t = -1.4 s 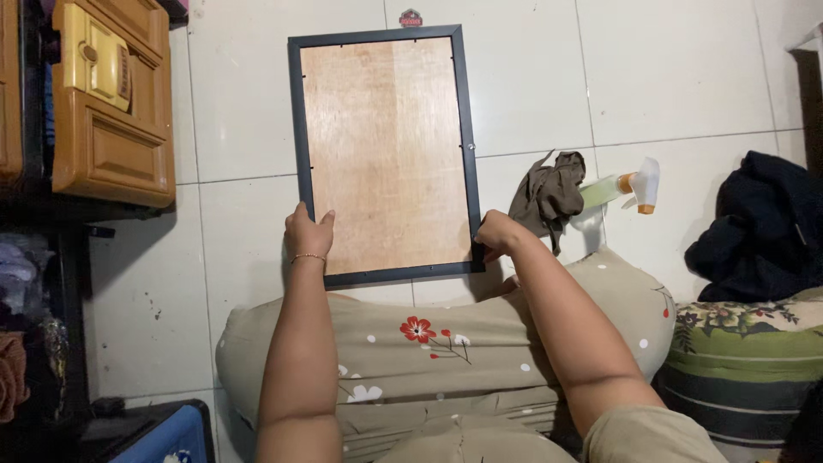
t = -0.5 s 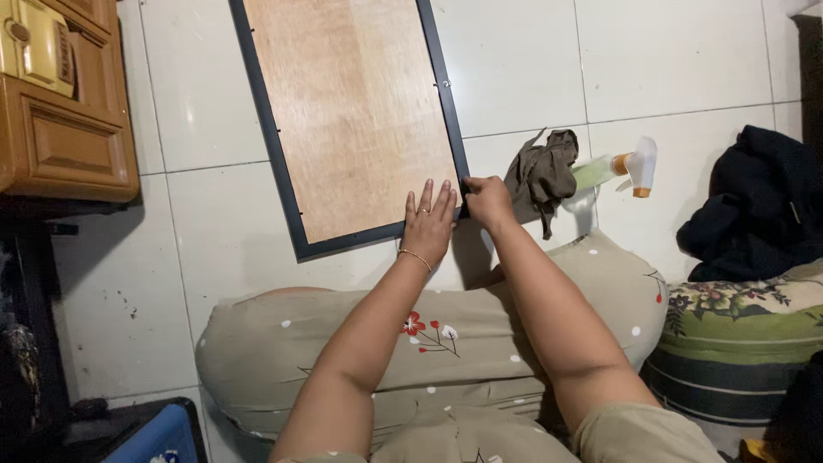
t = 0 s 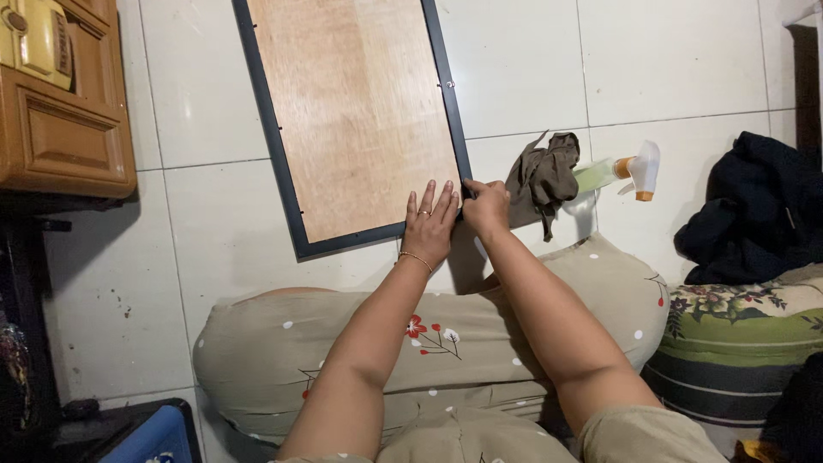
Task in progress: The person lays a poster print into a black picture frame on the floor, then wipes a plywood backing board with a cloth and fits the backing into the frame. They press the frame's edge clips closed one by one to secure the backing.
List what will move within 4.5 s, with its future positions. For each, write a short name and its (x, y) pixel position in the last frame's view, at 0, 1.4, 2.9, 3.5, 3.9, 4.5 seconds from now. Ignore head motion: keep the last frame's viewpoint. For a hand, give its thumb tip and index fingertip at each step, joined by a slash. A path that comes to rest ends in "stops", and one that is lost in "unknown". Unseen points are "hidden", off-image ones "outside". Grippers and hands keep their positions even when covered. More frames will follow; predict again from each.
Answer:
right hand: (470, 199)/(467, 182) (471, 191)/(468, 178) (464, 179)/(472, 170) stops

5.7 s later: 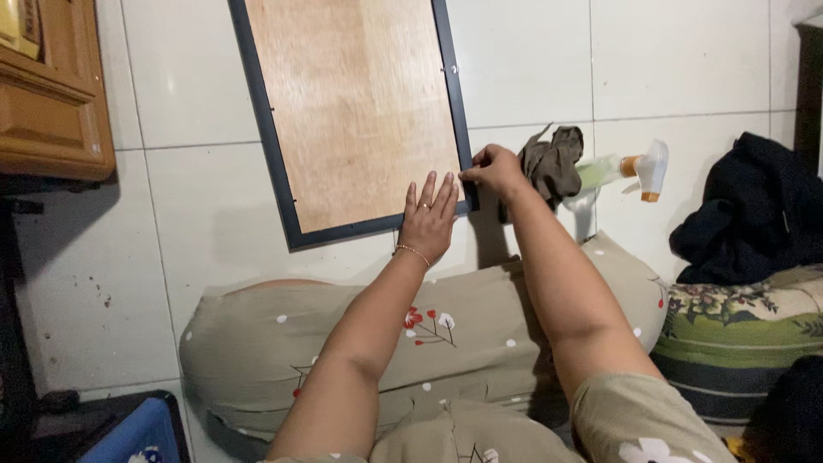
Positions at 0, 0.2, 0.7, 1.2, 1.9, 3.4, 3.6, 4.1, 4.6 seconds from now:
black picture frame with plywood backing: (356, 91) (357, 90) (357, 103) (354, 100) (354, 99) (358, 94) (357, 94) (350, 84) (353, 61)
left hand: (454, 217)/(455, 184) (456, 219)/(455, 184) (417, 241)/(415, 213) (403, 231)/(414, 214) (403, 232)/(413, 214) (406, 228)/(415, 212) (408, 228)/(414, 213) (323, 193)/(271, 171) (341, 184)/(291, 177)
right hand: (464, 175)/(476, 165) (463, 177)/(478, 166) (450, 209)/(458, 197) (428, 223)/(434, 211) (428, 218)/(432, 213) (426, 210)/(436, 201) (426, 209)/(435, 199) (454, 199)/(474, 197) (470, 146)/(502, 137)

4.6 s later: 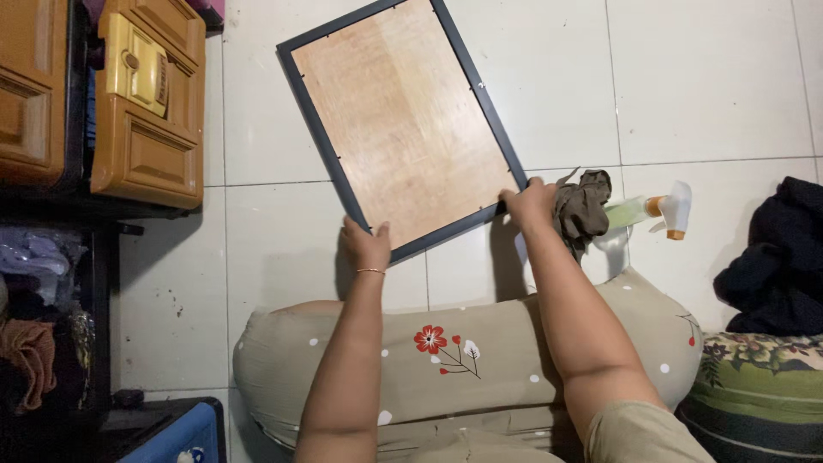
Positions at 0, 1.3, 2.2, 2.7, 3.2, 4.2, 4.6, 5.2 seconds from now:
black picture frame with plywood backing: (404, 123) (438, 119) (431, 123) (428, 124) stops
left hand: (387, 223)/(344, 216) (423, 231)/(425, 191) (455, 238)/(441, 196) (460, 238)/(441, 197) stops
right hand: (502, 193)/(531, 187) (489, 229)/(465, 208) (547, 165)/(548, 154) (539, 176)/(542, 158) (538, 170)/(533, 159) (540, 158)/(551, 155) stops

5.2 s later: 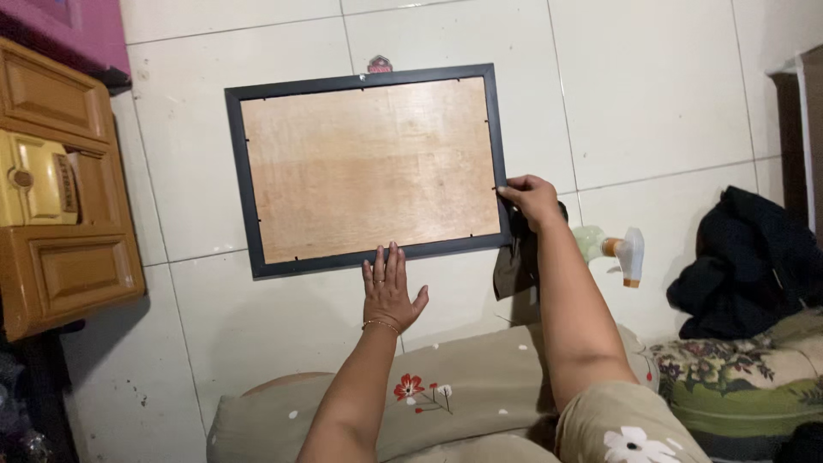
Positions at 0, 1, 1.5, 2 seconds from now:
right hand: (498, 186)/(506, 183) (474, 229)/(483, 231) (407, 238)/(414, 236) (397, 242)/(405, 243)

